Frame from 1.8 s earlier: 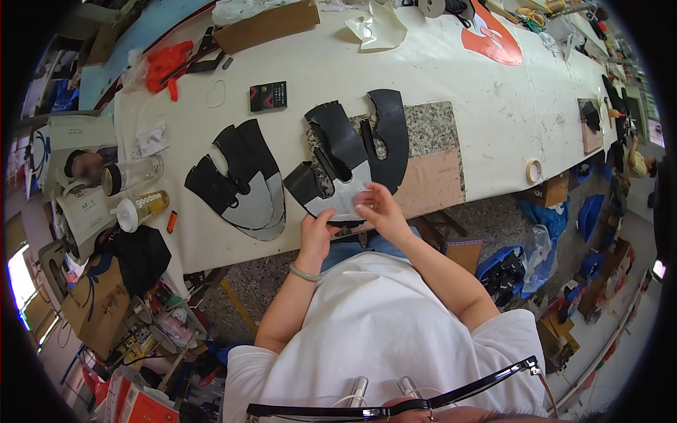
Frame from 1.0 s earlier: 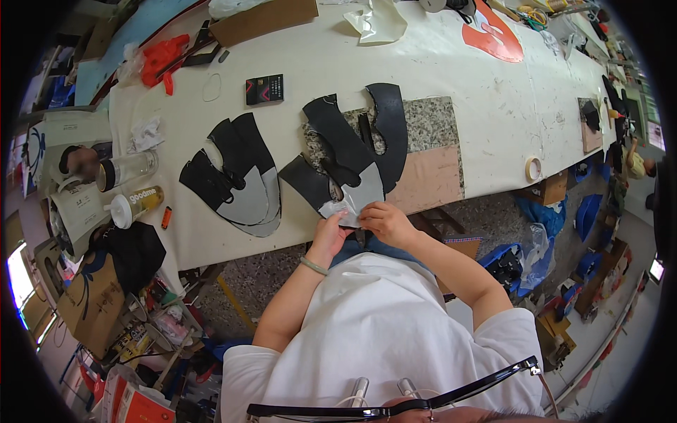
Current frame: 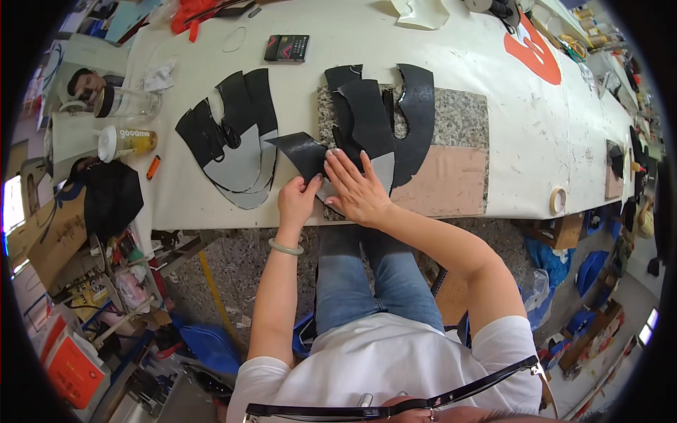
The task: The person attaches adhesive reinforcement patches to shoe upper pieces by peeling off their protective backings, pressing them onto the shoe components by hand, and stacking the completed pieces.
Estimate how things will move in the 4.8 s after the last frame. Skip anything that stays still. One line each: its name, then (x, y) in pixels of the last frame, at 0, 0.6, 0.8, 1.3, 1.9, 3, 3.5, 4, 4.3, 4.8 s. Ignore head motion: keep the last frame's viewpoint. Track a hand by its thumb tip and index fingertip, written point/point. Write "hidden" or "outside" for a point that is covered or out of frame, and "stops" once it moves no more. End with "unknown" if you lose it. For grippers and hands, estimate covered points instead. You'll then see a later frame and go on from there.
black shoe upper with grey toe patch: (354, 159) (357, 179) (361, 178) (351, 188) (324, 228) (222, 136) stops
glossy white patch backing sheet: (420, 13) (420, 13) (420, 13) (420, 13) (420, 13) (420, 13) (420, 13) (420, 13) (426, 10) (485, 70)
clear plastic film: (347, 202) (355, 210) (358, 213) (367, 214) hidden hidden hidden hidden hidden hidden
left hand: (318, 177)/(307, 194) (331, 197)/(326, 196) (340, 209)/(340, 202) (342, 220)/(334, 200) (303, 261)/(301, 237) (247, 177)/(235, 168) (259, 136)/(254, 139) (279, 182)/(272, 187) (290, 222)/(292, 210) (257, 140)/(253, 141)
right hand: (330, 203)/(330, 166) (360, 243)/(361, 213) (343, 229)/(356, 202) (392, 199)/(388, 201) (506, 165)/(499, 164) (423, 265)/(423, 247) (417, 278)/(420, 264) (428, 62)/(429, 56) (445, 25)/(444, 24) (512, 88)/(512, 85)

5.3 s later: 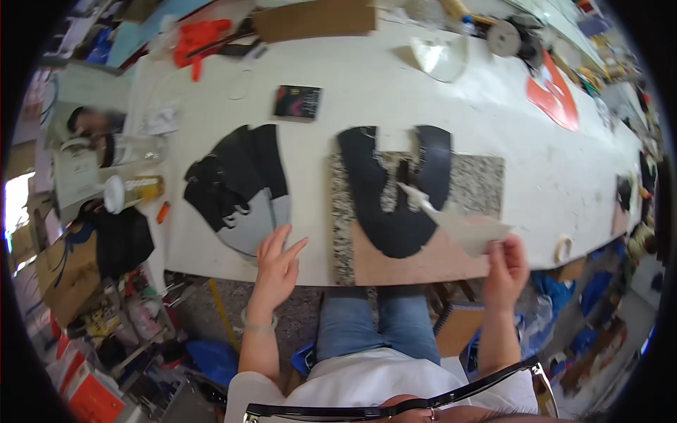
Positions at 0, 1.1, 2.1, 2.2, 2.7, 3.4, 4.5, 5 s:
glossy white patch backing sheet: (463, 224) (397, 232) (402, 230) (404, 230) (399, 230) (397, 231) (449, 78) (449, 78)
left hand: (302, 263)/(303, 245) (369, 225)/(352, 200) (397, 241)/(403, 221) (399, 245)/(403, 214) (393, 255)/(397, 216) (381, 257)/(375, 212) (399, 250)/(407, 231) (398, 254)/(409, 214)
right hand: (493, 247)/(494, 240) (419, 222)/(444, 193) (420, 230)/(426, 218) (417, 244)/(418, 228) (413, 247)/(425, 206) (423, 224)/(433, 198) (474, 96)/(493, 80) (416, 244)/(420, 215)

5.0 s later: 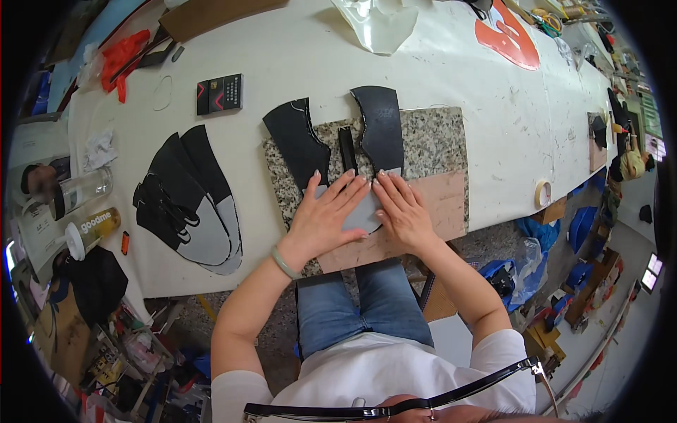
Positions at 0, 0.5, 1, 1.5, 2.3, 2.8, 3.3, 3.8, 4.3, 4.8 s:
black shoe upper with grey toe patch: (349, 169) (349, 169) (346, 176) (345, 184) (351, 202) (349, 205) (336, 210) (332, 222) (321, 249) (102, 230)
clear plastic film: hidden hidden hidden hidden hidden (354, 248) (368, 232) (379, 243) (429, 236) (437, 300)
left hand: (362, 232)/(364, 187) (324, 202)/(296, 179) (309, 196)/(299, 198) (318, 226)/(318, 236) (349, 263)/(347, 262) (334, 263)/(333, 263) (318, 261)/(319, 257) (329, 257)/(326, 240) (300, 290)/(297, 263) (123, 267)/(105, 238)
right hand: (380, 217)/(378, 185) (347, 233)/(349, 196) (343, 224)/(345, 198) (347, 218)/(348, 193) (363, 260)/(360, 252) (360, 259)/(357, 250) (393, 222)/(387, 227) (400, 219)/(396, 225) (463, 179)/(462, 188) (426, 281)/(427, 266)

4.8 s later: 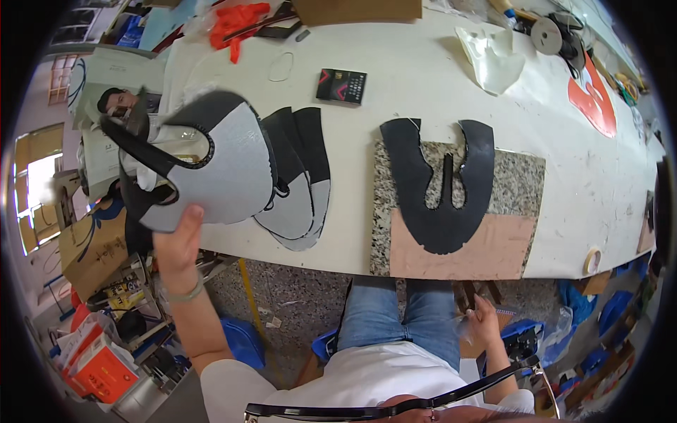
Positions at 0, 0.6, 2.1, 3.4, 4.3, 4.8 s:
black shoe upper with grey toe patch: (190, 169) (274, 177) stops
glossy white patch backing sheet: (492, 60) (492, 60) (492, 55) (449, 222) (445, 222) (451, 225)
clear plastic film: (472, 333) (463, 309) hidden hidden hidden hidden
left hand: (203, 211)/(190, 178) (290, 216)/(274, 205) (362, 267)/(368, 239) (411, 220)/(400, 201) (420, 246)/(420, 217) (440, 249)/(451, 225)
right hand: (469, 312)/(474, 298) (472, 293)/(467, 296) (507, 72)/(521, 75) (455, 228)/(481, 205) (436, 237)/(436, 205) (468, 226)/(469, 204)

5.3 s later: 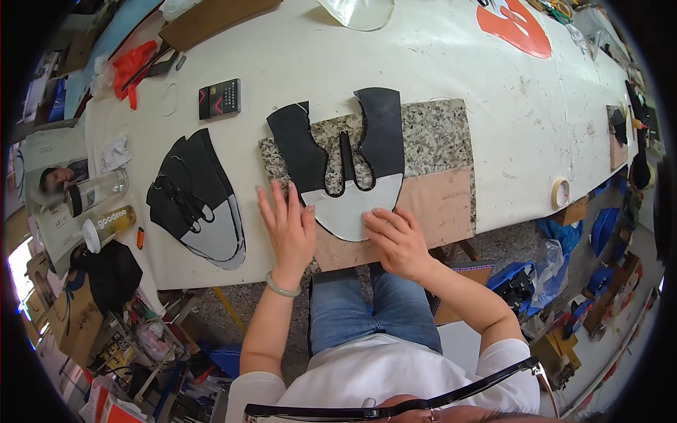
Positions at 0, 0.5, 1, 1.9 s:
black shoe upper with grey toe patch: (348, 174) (366, 169) (367, 176) (339, 180)
glossy white patch backing sheet: (349, 211) (362, 199) (508, 109) outside
left hand: (308, 209)/(293, 187) (318, 194)/(311, 185) (336, 201)/(311, 184) (313, 224)/(314, 228)
right hand: (380, 245)/(366, 228) (344, 205)/(352, 194) (506, 74)/(506, 73) outside

